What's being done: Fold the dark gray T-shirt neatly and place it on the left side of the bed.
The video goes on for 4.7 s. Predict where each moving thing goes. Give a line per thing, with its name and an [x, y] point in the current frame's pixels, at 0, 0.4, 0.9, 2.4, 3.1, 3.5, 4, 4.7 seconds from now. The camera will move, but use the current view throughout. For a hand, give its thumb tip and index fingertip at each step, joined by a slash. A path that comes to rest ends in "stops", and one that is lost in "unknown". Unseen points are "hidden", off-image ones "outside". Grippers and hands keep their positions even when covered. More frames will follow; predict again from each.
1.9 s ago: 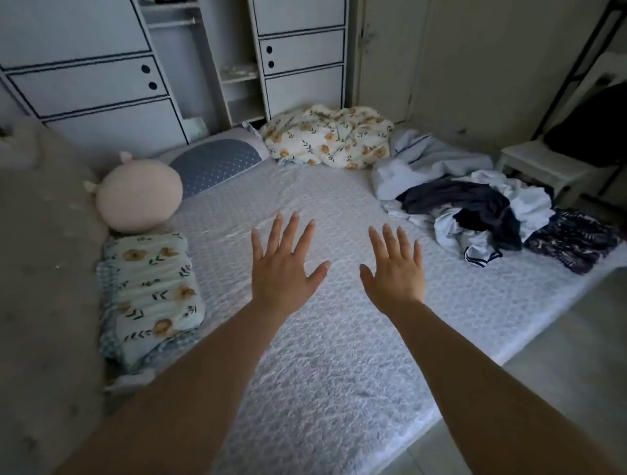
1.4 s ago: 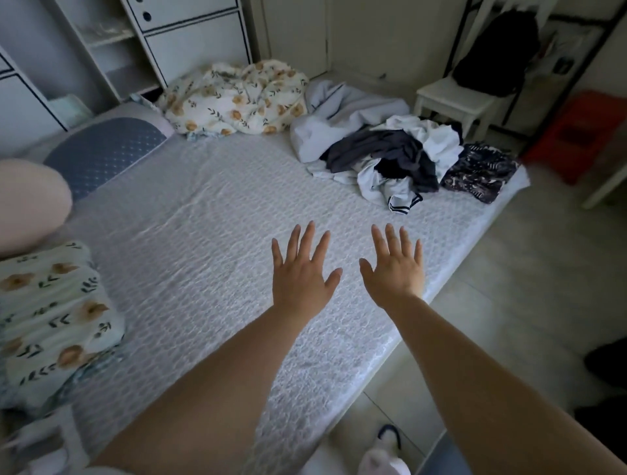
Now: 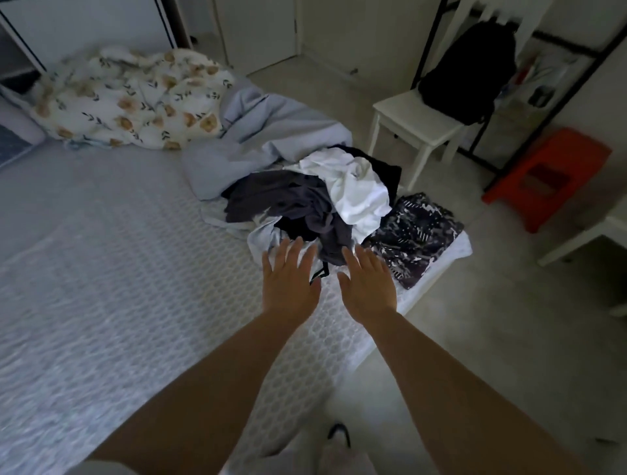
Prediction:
dark gray printed T-shirt: [286, 197] [286, 197] [291, 195] [196, 185] [94, 315] [94, 373] [118, 370] [62, 384]
left hand: [318, 274]/[310, 240] [327, 233]/[319, 204] [320, 212]/[307, 192] [122, 143]/[85, 131] outside outside outside outside
right hand: [339, 270]/[346, 243] [351, 234]/[352, 217] [334, 213]/[326, 204] [196, 131]/[201, 150] [125, 217]/[130, 225] outside [7, 333]/[19, 330] outside

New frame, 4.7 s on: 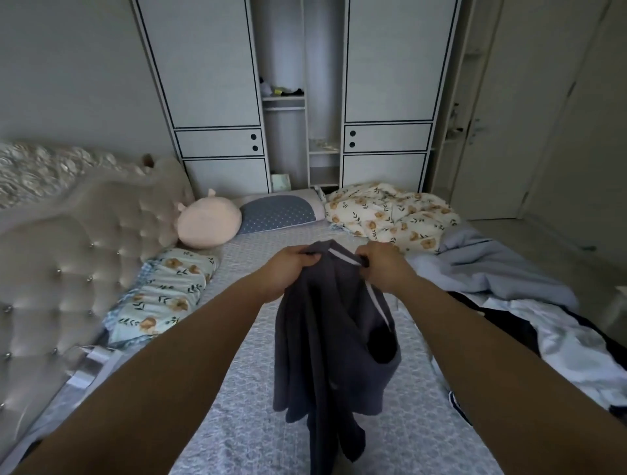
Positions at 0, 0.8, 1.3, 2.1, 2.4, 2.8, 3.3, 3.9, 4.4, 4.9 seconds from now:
dark gray printed T-shirt: [328, 343] [305, 328] [327, 344] [345, 349] [352, 336] [355, 365] [367, 357] [352, 333] [352, 333] [351, 304]
left hand: [319, 256]/[327, 253] [272, 217]/[280, 228] [261, 229]/[265, 240] [257, 224]/[267, 231] [268, 229]/[279, 239] [284, 250]/[293, 265] [281, 224]/[284, 241] [262, 192]/[265, 200] [261, 189]/[267, 207] [271, 161]/[247, 176]
right hand: [360, 268]/[361, 272] [367, 263]/[369, 259] [403, 230]/[401, 242] [408, 212]/[413, 222] [420, 200]/[418, 196] [420, 242]/[426, 247] [421, 229]/[427, 251] [417, 200]/[415, 199] [408, 172]/[404, 190] [439, 147]/[454, 157]

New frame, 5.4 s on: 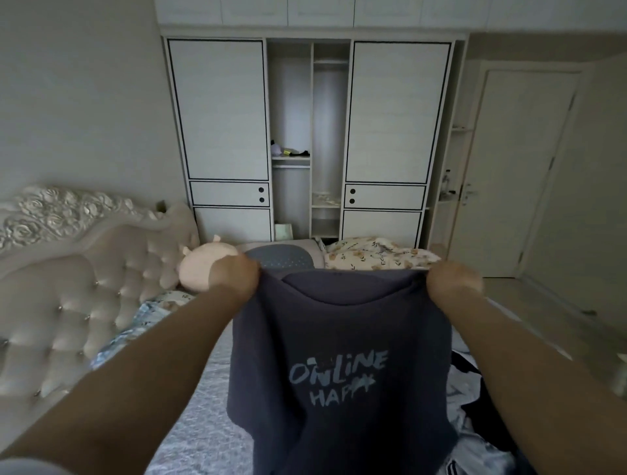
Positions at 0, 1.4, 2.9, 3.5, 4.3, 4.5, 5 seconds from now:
dark gray printed T-shirt: [340, 387] [313, 381] [316, 416] [311, 414] [304, 392] [304, 383] [329, 406]
left hand: [250, 266]/[252, 266] [291, 324]/[282, 300] [233, 471]/[216, 471] outside [272, 358]/[274, 360] [289, 337]/[295, 339] [298, 361]/[291, 345]
right hand: [441, 275]/[438, 274] [344, 313]/[353, 300] outside outside [260, 373]/[275, 355] [292, 346]/[289, 341] [322, 366]/[335, 370]

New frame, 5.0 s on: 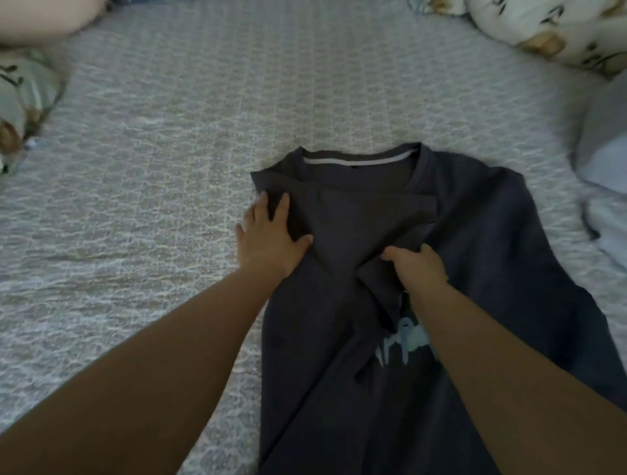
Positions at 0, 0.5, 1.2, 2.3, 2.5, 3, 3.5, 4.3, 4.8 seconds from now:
dark gray printed T-shirt: [411, 362] [405, 359] outside [465, 473] outside outside outside [416, 445] [387, 369]
left hand: [309, 234]/[282, 189] [320, 245]/[305, 211] outside outside outside outside outside outside/[437, 402] [488, 330]/[474, 279]
right hand: [381, 248]/[410, 245] [391, 245]/[390, 245] outside outside outside outside outside outside [538, 284]/[519, 289]

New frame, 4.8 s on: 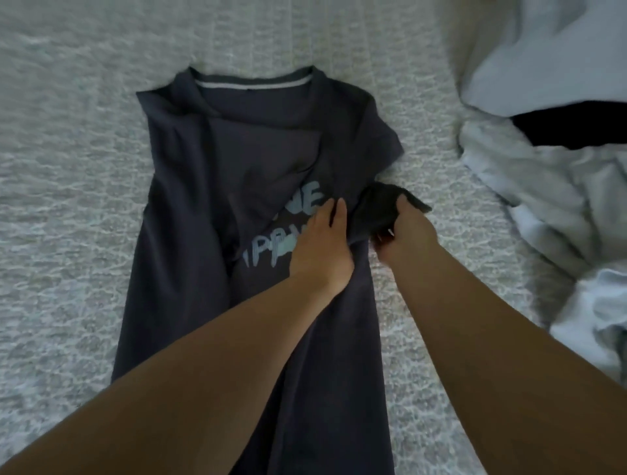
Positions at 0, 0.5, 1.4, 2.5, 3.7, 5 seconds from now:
dark gray printed T-shirt: [265, 274] [275, 278] [272, 276] [259, 320] [242, 367] [279, 390]
left hand: [349, 234]/[340, 190] [278, 203]/[252, 162] [307, 188]/[313, 155] [240, 472]/[221, 410] outside outside
right hand: [394, 192]/[385, 201] [348, 130]/[347, 115] [320, 196]/[304, 198] outside/[297, 440] outside outside

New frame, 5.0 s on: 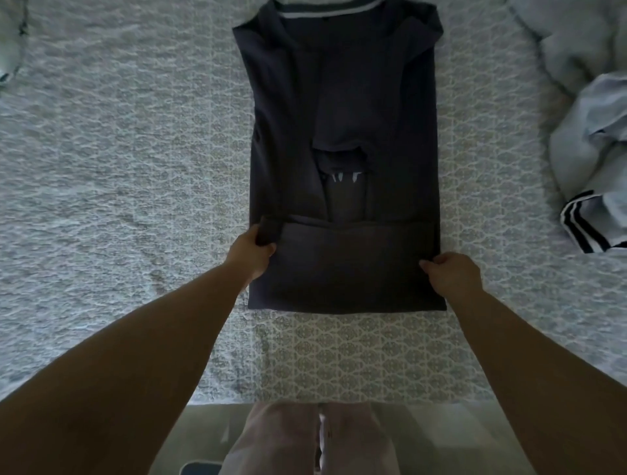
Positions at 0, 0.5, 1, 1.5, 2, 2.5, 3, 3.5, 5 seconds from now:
dark gray printed T-shirt: [343, 171] [345, 173] [345, 172] [346, 171] [338, 193] [343, 214] stops
left hand: [273, 244]/[269, 229] [304, 315]/[304, 259] [277, 309]/[297, 266] [279, 291]/[285, 253] [244, 317]/[266, 299] [256, 254]/[249, 235] [270, 272]/[254, 265] [284, 162]/[277, 133] [303, 172]/[291, 174]
right hand: [423, 258]/[434, 263] [360, 319]/[355, 275] [406, 308]/[402, 258] [419, 287]/[403, 253] [426, 323]/[397, 303] [436, 245]/[445, 234] [426, 285]/[441, 290] [381, 164]/[393, 139] [371, 182]/[382, 153]

